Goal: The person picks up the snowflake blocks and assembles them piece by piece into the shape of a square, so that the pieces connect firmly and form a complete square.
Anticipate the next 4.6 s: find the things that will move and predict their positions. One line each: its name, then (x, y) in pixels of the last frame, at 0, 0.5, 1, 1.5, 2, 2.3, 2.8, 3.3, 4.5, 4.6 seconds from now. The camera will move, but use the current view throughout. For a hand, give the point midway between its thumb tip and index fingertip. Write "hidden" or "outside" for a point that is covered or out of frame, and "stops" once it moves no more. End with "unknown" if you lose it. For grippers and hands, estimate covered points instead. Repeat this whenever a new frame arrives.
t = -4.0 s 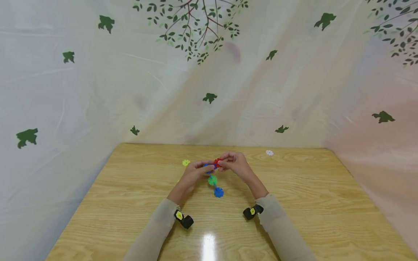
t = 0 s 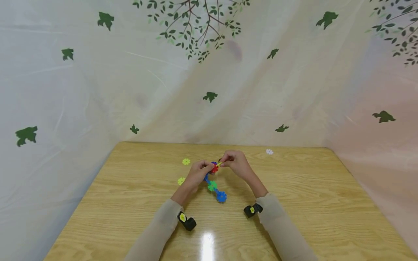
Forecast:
multicolored snowflake block assembly: (210, 181) (210, 181) (209, 183) (209, 182) (208, 181) (203, 180) (195, 178) (194, 178) (198, 181) (198, 181)
yellow snowflake block: (219, 165) (219, 165) (219, 165) (219, 165) (218, 164) (217, 163) (208, 162) (207, 162) hidden hidden
yellow snowflake block: hidden hidden hidden hidden hidden (208, 170) (208, 170) (206, 169) (212, 164) (213, 163)
left hand: (215, 166) (215, 164) (216, 166) (216, 164) (216, 164) (215, 164) (206, 162) (204, 161) (208, 161) (208, 161)
right hand: (221, 164) (221, 163) (222, 164) (222, 163) (221, 164) (216, 163) (213, 163) (208, 168) (213, 164) (215, 162)

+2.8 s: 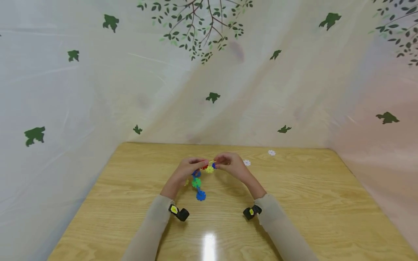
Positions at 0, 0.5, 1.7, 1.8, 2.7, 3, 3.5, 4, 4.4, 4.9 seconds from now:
multicolored snowflake block assembly: (198, 178) (196, 178) (200, 181) (200, 181) (203, 181) (203, 181) (204, 182) (204, 181) (205, 183) (206, 184)
yellow snowflake block: (210, 170) (209, 169) (215, 165) (216, 163) (216, 158) (216, 158) (216, 159) (216, 159) (215, 160) (214, 162)

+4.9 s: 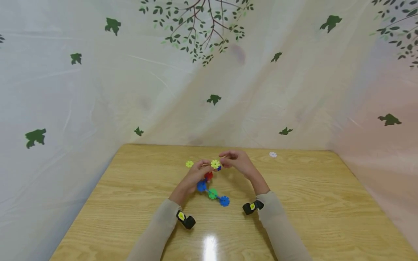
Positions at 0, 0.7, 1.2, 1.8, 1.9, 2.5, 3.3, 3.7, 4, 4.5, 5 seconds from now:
multicolored snowflake block assembly: (207, 186) (206, 187) (206, 186) (207, 185) (208, 185) (212, 187) (213, 187) (214, 188) stops
right hand: (221, 158) (221, 162) (217, 166) (220, 169) (221, 169) (221, 165) (220, 165) (218, 166) stops

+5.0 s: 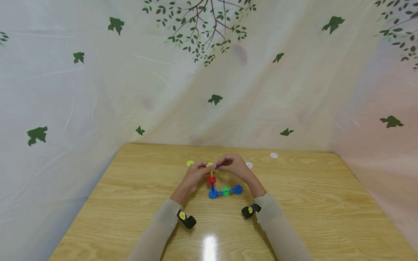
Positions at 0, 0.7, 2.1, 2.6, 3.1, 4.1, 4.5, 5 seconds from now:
white snowflake block: (250, 165) (250, 165) (245, 167) (228, 163) (224, 164) stops
right hand: (217, 167) (233, 158) (244, 165) (229, 160) (225, 162) stops

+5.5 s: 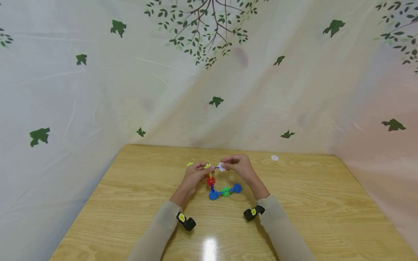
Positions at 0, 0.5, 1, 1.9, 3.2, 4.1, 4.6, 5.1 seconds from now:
yellow snowflake block: (210, 175) (211, 176) (210, 175) hidden (209, 172) (210, 182) stops
yellow snowflake block: (208, 166) (208, 166) (208, 166) (206, 166) (210, 167) (208, 177) stops
dark blue snowflake block: (217, 167) (217, 167) (217, 167) hidden (215, 165) (213, 171) (212, 174) (213, 176)
right hand: (222, 162) (222, 162) (222, 162) (219, 162) (221, 159) (220, 162) (230, 158) (227, 165)

